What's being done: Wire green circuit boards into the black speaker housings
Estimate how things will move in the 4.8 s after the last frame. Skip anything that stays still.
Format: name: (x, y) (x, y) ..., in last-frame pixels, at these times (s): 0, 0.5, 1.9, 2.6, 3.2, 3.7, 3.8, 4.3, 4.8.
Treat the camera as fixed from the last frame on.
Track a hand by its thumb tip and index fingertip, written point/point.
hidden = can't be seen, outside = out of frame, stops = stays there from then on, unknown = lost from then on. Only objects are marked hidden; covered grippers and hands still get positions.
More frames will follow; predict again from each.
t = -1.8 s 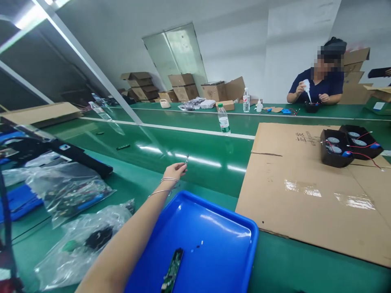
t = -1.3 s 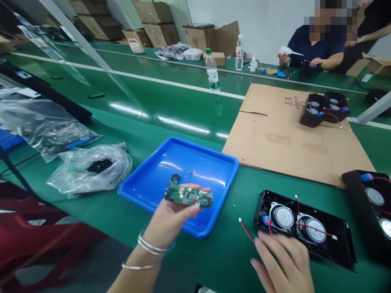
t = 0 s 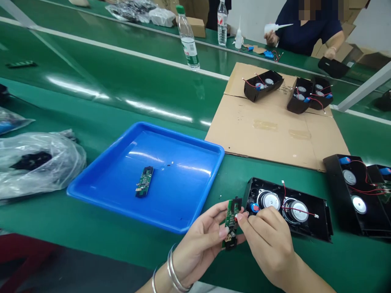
green circuit board: (232, 223) (231, 223) hidden (276, 211) (278, 216) (275, 216) (274, 215) (275, 207) (278, 212)
right hand: (246, 225)/(236, 220) (246, 229)/(236, 222) (312, 210)/(306, 213) (290, 214)/(286, 222) (289, 213)/(285, 220) (286, 203)/(285, 195) (284, 199)/(284, 190) (292, 213)/(281, 212) (290, 211)/(284, 217)

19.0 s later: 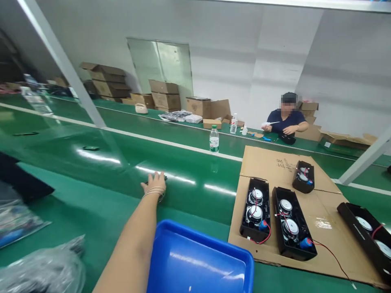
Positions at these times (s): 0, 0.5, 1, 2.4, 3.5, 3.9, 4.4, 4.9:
green circuit board: (162, 177) (169, 188) outside outside outside hidden outside outside
left hand: (170, 179)/(167, 173) (173, 196)/(173, 190) outside outside unknown

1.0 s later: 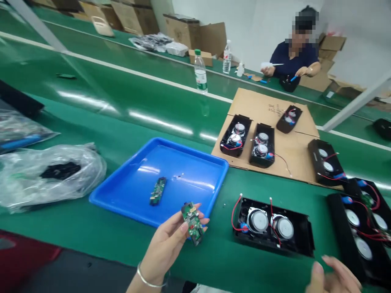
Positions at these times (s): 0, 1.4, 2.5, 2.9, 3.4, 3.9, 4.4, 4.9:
green circuit board: (193, 223) (234, 223) (241, 222) (235, 251) (257, 243) (261, 229) stops
left hand: (188, 220)/(198, 207) (239, 231)/(222, 233) (237, 238)/(234, 229) (251, 271)/(242, 233) (271, 253)/(263, 238) (270, 233)/(266, 220) (270, 232)/(266, 226) (266, 228)/(267, 218)

